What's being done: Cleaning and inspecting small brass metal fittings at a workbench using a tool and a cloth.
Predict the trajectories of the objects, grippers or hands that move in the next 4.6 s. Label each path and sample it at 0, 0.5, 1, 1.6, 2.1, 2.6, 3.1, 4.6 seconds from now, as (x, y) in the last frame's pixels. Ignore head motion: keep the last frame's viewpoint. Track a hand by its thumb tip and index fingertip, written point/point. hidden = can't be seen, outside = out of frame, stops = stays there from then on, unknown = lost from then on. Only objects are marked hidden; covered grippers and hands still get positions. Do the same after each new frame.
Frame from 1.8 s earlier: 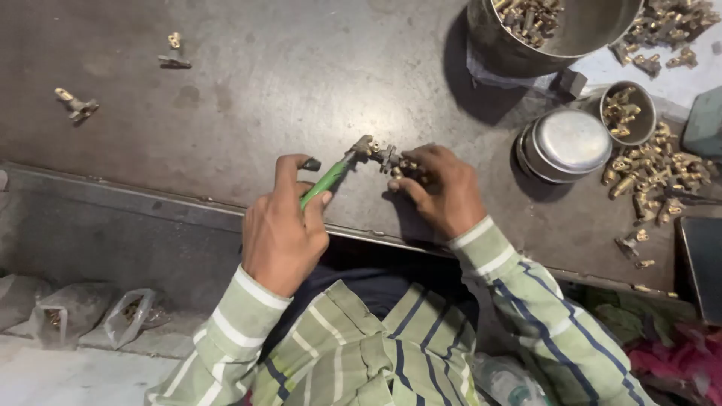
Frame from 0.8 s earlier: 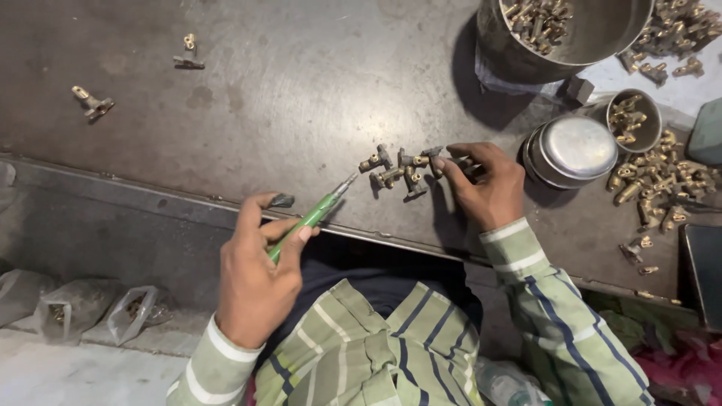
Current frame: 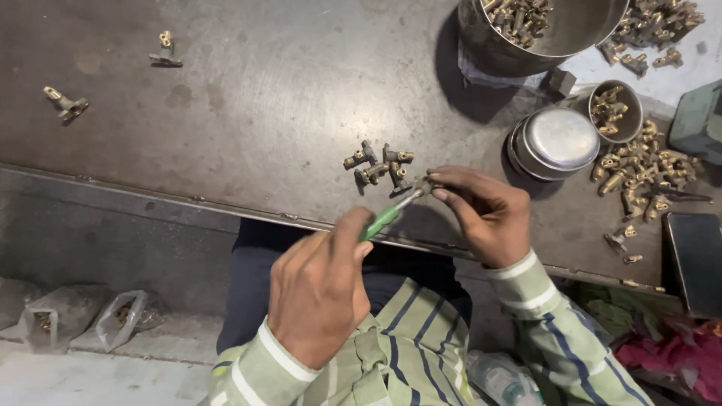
green-handled tool: (384, 219) (376, 243) (378, 241) (369, 250) (376, 243) (377, 257) (373, 263) (354, 258)
T-shaped brass fitting: (429, 184) (425, 213) (424, 215) (462, 196) (456, 201) (434, 222) (447, 189) (437, 174)
left hand: (363, 245)/(362, 212) (353, 265)/(349, 229) (350, 254)/(356, 233) (351, 267)/(332, 233) (353, 262)/(341, 230) (356, 268)/(349, 237) (341, 283)/(333, 246) (335, 277)/(319, 236)
right hand: (441, 192)/(438, 176) (443, 209)/(434, 201) (438, 205)/(431, 205) (477, 182)/(474, 177) (475, 188)/(468, 178) (446, 214)/(439, 205) (452, 182)/(470, 166) (484, 220)/(492, 213)

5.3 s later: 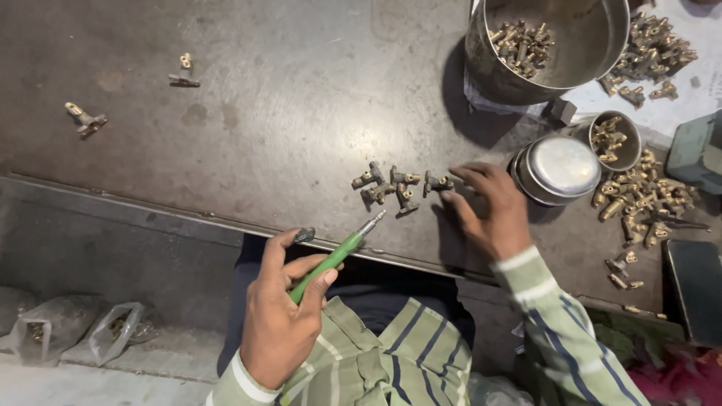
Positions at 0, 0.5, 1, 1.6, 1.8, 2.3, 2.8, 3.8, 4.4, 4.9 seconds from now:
green-handled tool: (338, 255) (364, 251) (343, 253) (363, 256) (367, 260) (382, 275) (382, 258) (385, 274) (379, 265) (372, 269)
T-shaped brass fitting: (437, 184) (445, 199) (456, 196) (470, 193) stops
T-shaped brass fitting: (405, 202) (405, 202) (413, 197) (414, 214) (409, 214) (438, 232) (426, 233) (443, 227) (472, 210) (435, 230)
left hand: (328, 271)/(306, 236) (352, 264)/(331, 223) (331, 268)/(307, 233) (345, 268)/(327, 232) (347, 270)/(337, 243) (360, 287)/(350, 250) (342, 299)/(365, 261) (366, 283)/(361, 251) (368, 280)/(345, 253) (370, 281)/(349, 241)
right hand: (451, 190)/(459, 170) (453, 205)/(452, 188) (418, 203)/(414, 186) (425, 219)/(428, 205) (422, 222)/(426, 207) (448, 235)/(440, 219) (450, 221)/(434, 210) (456, 225)/(446, 215) (501, 202)/(487, 193) (448, 220)/(442, 209)

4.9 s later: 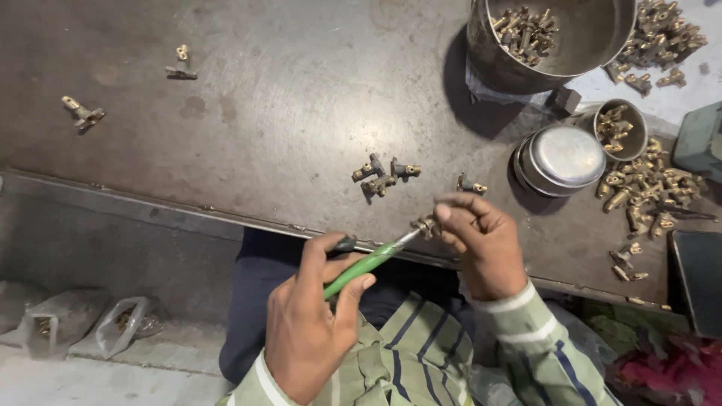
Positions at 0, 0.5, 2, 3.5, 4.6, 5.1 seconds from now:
green-handled tool: (365, 264) (352, 261) (367, 254) (366, 260) (343, 243) (352, 251)
T-shaped brass fitting: (405, 169) (405, 169) (422, 222) (428, 220) (440, 234) (440, 234)
T-shaped brass fitting: (377, 186) (377, 186) (377, 186) (377, 186) (385, 209) (407, 214)
left hand: (363, 277)/(341, 236) (350, 270)/(320, 239) (351, 274)/(348, 252) (359, 276)/(342, 246) (328, 267)/(330, 238) (330, 278)/(330, 248)
right hand: (445, 214)/(439, 204) (420, 183)/(425, 161) (437, 224)/(426, 215) (444, 220)/(435, 218) (404, 224)/(389, 200) (421, 217)/(413, 202)

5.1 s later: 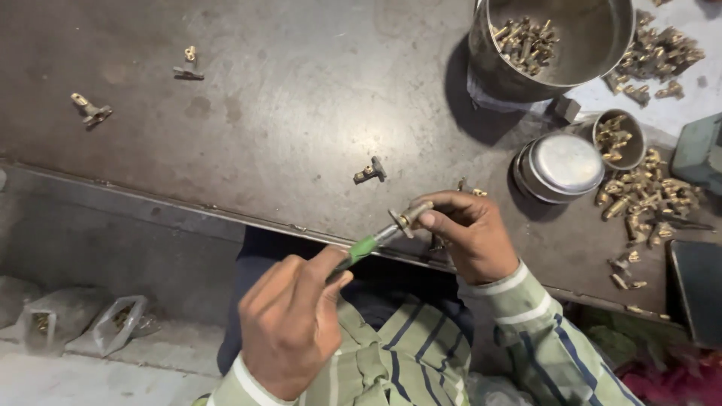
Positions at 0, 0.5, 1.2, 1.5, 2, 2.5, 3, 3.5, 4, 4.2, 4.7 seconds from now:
green-handled tool: (358, 250) (365, 257) (362, 262) (362, 261) (381, 279) (360, 266) (364, 252) (356, 258) (333, 258) (317, 252) (321, 246)
T-shaped brass fitting: (411, 217) (419, 225) (474, 196) (453, 207) (439, 229) (417, 220) (395, 221) (389, 226) (393, 224) stops
T-shaped brass fitting: (370, 171) (370, 171) (370, 171) (370, 171) (370, 171) (370, 171) (370, 171) (378, 172) (376, 177) (399, 168) (400, 167)
left hand: (336, 277)/(336, 248) (345, 277)/(346, 252) (351, 278)/(328, 256) (351, 276)/(331, 260) (361, 290)/(349, 260) (353, 274)/(332, 246) (358, 261)/(338, 229) (346, 269)/(328, 242) (316, 268)/(298, 241) (302, 263)/(286, 240) (308, 258)/(290, 237)
right hand: (425, 219)/(417, 205) (433, 225)/(426, 214) (496, 193)/(478, 188) (473, 204)/(457, 198) (447, 238)/(438, 223) (435, 221)/(416, 209) (433, 179)/(430, 170) (374, 171)/(394, 164) (378, 182)/(392, 171) (407, 160)/(412, 161) (391, 174)/(411, 160)

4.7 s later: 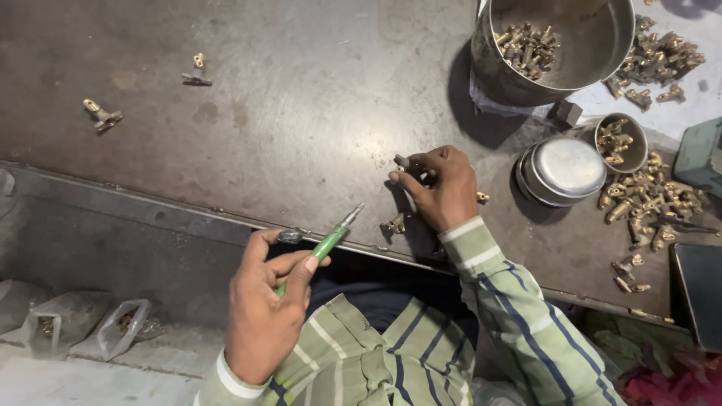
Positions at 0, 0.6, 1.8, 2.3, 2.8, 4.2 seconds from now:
green-handled tool: (324, 247) (368, 237) (365, 254) (361, 265) (368, 257) (348, 247)
T-shaped brass fitting: (403, 168) (424, 200) (423, 217) (478, 188) (458, 199) (430, 170)
left hand: (311, 259)/(293, 237) (355, 256)/(347, 228) (336, 267)/(335, 253) (345, 275)/(326, 249) (349, 278)/(331, 265) (334, 264)/(317, 238)
right hand: (394, 175)/(413, 162) (430, 211)/(425, 178) (443, 216)/(430, 207) (504, 186)/(489, 171) (481, 200)/(465, 183) (488, 233)/(491, 225)

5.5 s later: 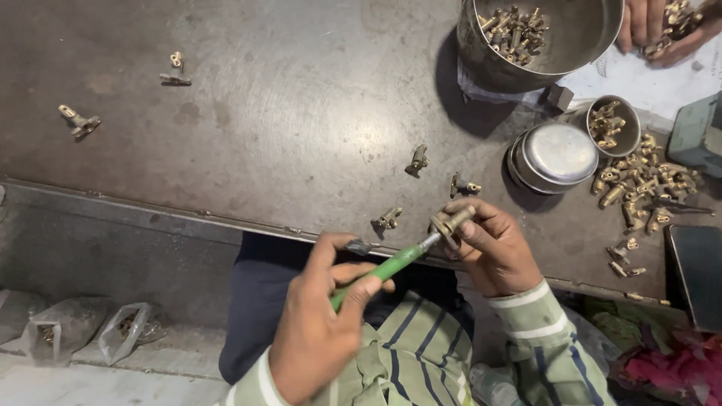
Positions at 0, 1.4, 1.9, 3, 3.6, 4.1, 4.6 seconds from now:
green-handled tool: (389, 267) (365, 269) (353, 214) (370, 268) (367, 276) (370, 283) (371, 221)
T-shaped brass fitting: (452, 224) (429, 224) (398, 152) stops
T-shaped brass fitting: hidden hidden (438, 239) (430, 229) (452, 215) (427, 241) (406, 161)
left hand: (373, 278)/(360, 243) (367, 279)/(341, 240) (350, 223)/(330, 194) (360, 278)/(354, 248) (355, 287)/(340, 252) (360, 292)/(346, 259) (363, 235)/(344, 203)
right hand: (464, 223)/(453, 210) (441, 225)/(433, 219) (451, 248)/(428, 227) (441, 230)/(432, 217) (467, 216)/(457, 199) (440, 239)/(429, 228) (472, 195)/(483, 178)

